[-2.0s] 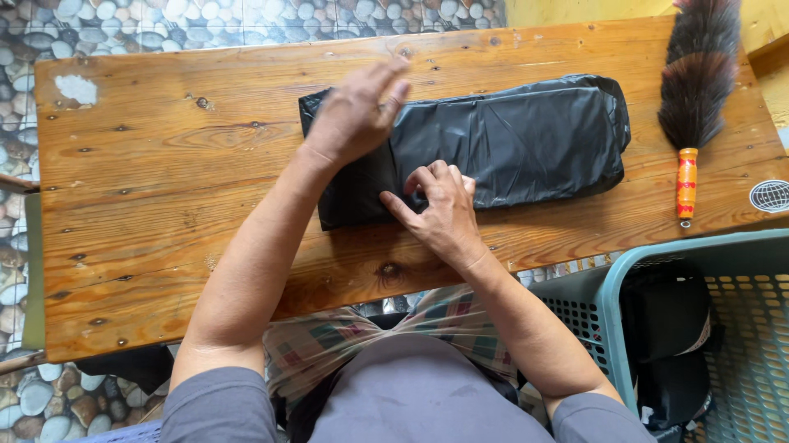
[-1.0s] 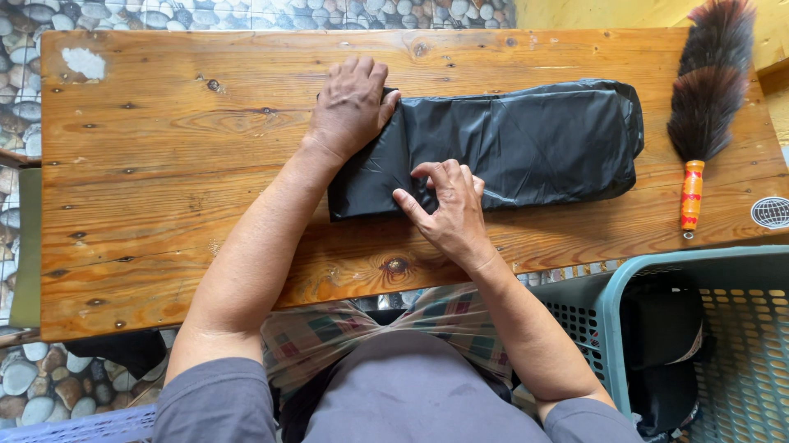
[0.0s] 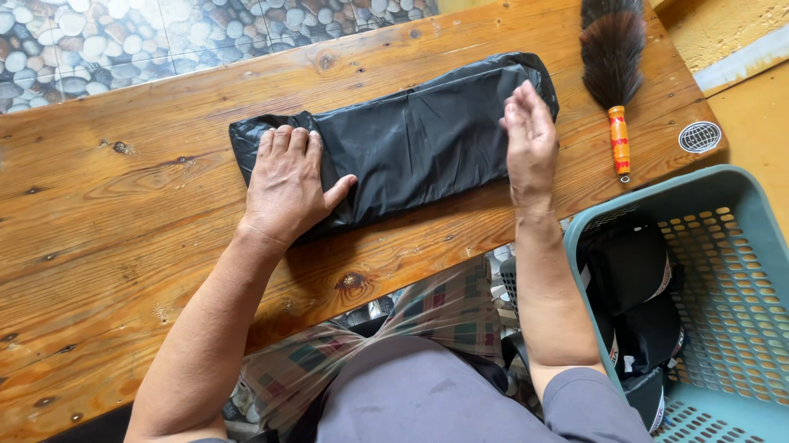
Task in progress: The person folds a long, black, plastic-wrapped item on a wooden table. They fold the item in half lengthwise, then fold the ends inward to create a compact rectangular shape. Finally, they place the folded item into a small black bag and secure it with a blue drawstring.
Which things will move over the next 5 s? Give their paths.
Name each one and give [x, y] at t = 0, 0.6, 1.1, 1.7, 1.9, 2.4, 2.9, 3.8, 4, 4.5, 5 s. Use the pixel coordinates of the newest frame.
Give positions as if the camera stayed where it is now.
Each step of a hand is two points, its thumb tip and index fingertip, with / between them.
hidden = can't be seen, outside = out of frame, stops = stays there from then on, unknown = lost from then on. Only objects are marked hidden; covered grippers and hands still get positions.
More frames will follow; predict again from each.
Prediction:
left hand: [352, 181]/[311, 137] [351, 180]/[311, 136] [362, 139]/[343, 115] [399, 149]/[395, 106] [400, 150]/[395, 110] [399, 149]/[392, 110] [398, 150]/[391, 113] [400, 147]/[393, 110] [399, 148]/[393, 110] [404, 155]/[393, 110] [407, 153]/[395, 107]
right hand: [508, 109]/[519, 84] [454, 120]/[476, 85] [481, 99]/[483, 62] [479, 89]/[488, 86] [483, 84]/[488, 89] [483, 88]/[480, 88] [487, 83]/[478, 83] [448, 132]/[460, 91] [447, 133]/[460, 92] [471, 115]/[485, 79] [514, 187]/[516, 181]

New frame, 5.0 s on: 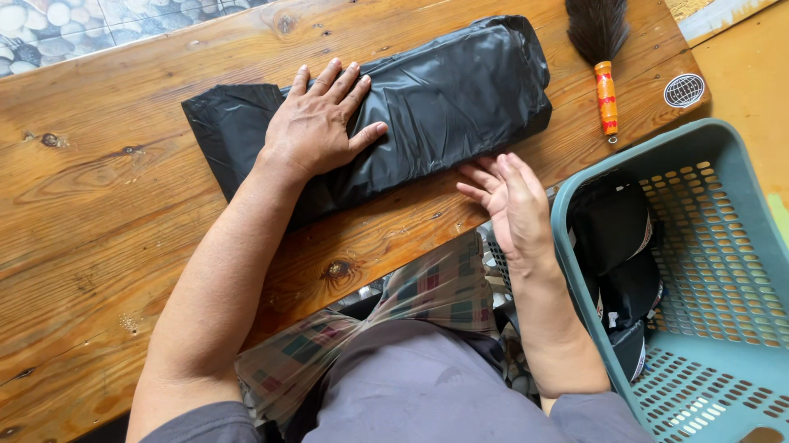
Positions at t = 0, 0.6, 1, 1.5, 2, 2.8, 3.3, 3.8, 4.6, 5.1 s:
black folded plastic raincoat: [380, 119] [381, 119] [393, 120] [367, 130] [328, 131] [304, 145] [304, 148] [314, 148] [311, 149] [308, 151]
left hand: [385, 129]/[368, 76] [384, 129]/[367, 78] [385, 128]/[368, 78] [383, 127]/[370, 81] [318, 71]/[314, 57] [238, 73]/[233, 88] [204, 67]/[212, 80] [270, 79]/[257, 79] [275, 87]/[260, 93] [305, 168]/[270, 122]
right hand: [502, 158]/[504, 151] [447, 129]/[458, 135] [434, 135]/[450, 120] [403, 143]/[425, 111] [404, 159]/[399, 124] [322, 168]/[313, 142] [306, 191]/[286, 157] [319, 190]/[295, 152] [299, 206]/[281, 154] [323, 159]/[295, 119]

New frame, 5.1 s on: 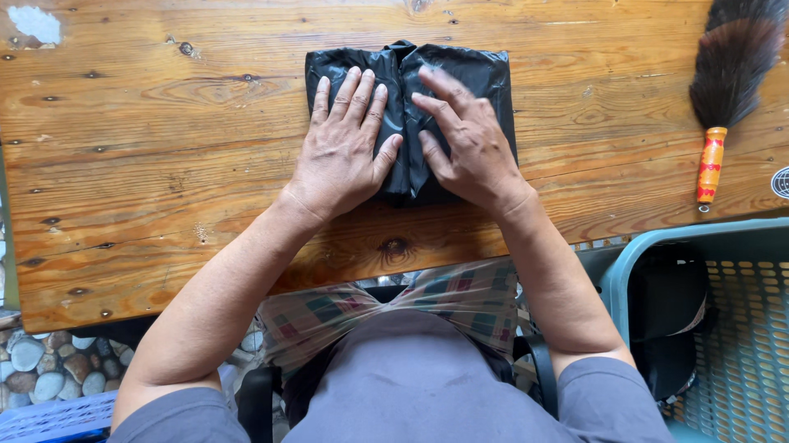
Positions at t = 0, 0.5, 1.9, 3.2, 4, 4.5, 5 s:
black folded plastic raincoat: [411, 126] [409, 122] [414, 127] [352, 107] [419, 112] [425, 123] [404, 173]
left hand: [401, 140]/[384, 88] [403, 144]/[388, 88] [406, 149]/[385, 97] [346, 86]/[309, 51] [391, 168]/[348, 56] [399, 160]/[372, 112] [413, 188]/[397, 142]
right hand: [423, 137]/[413, 91] [410, 137]/[402, 90] [499, 148]/[521, 124] [389, 199]/[340, 138] [425, 146]/[458, 98] [425, 183]/[527, 16] [409, 165]/[449, 116]

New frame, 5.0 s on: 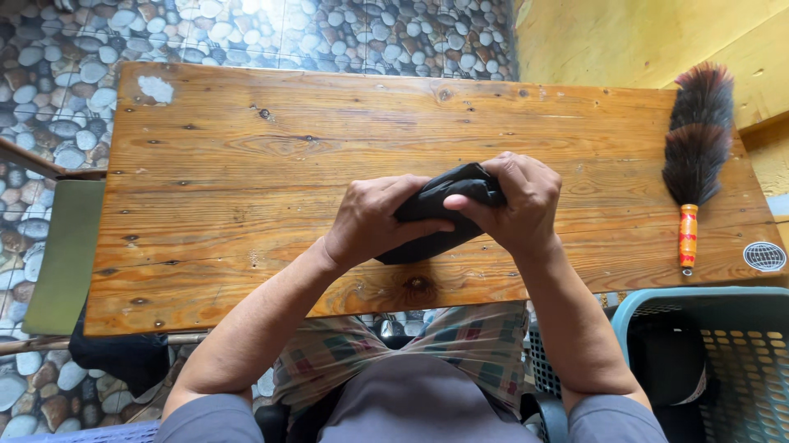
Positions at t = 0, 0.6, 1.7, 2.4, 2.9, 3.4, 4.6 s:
black folded plastic raincoat: [439, 213] [451, 189] [440, 206] [435, 213] [436, 204] [443, 195] [422, 185]
left hand: [445, 225]/[435, 188] [424, 200]/[385, 110] [411, 204]/[402, 164] [417, 189]/[409, 173] [397, 156]/[389, 161] [432, 185]/[394, 139] [418, 185]/[353, 145]
right hand: [444, 206]/[475, 173] [481, 186]/[500, 184] [450, 212]/[458, 154] [441, 224]/[435, 165] [406, 175]/[426, 162] [393, 129]/[410, 152] [405, 130]/[407, 144]

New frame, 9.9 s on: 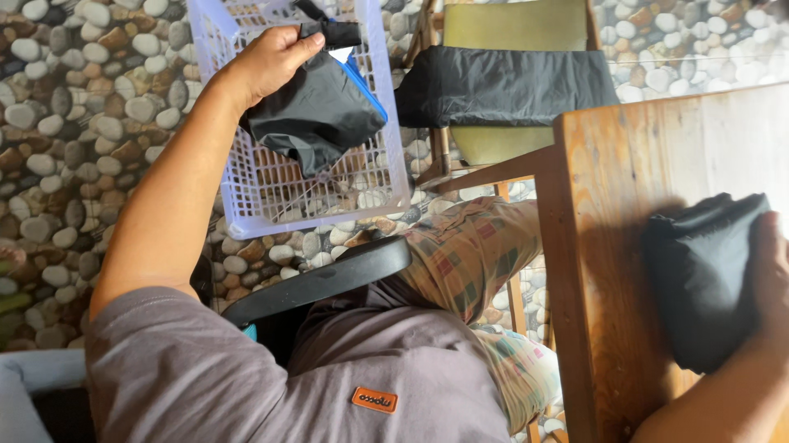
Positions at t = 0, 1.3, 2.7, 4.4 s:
black folded plastic raincoat: [709, 277] outside outside outside
black VISION pouch with blue zipper: [316, 108] [718, 367] [693, 338] hidden
left hand: [322, 40]/[291, 58] [736, 329]/[744, 297] [777, 380]/[773, 345] unknown
right hand: [773, 215]/[754, 223] outside [740, 417]/[709, 411] outside

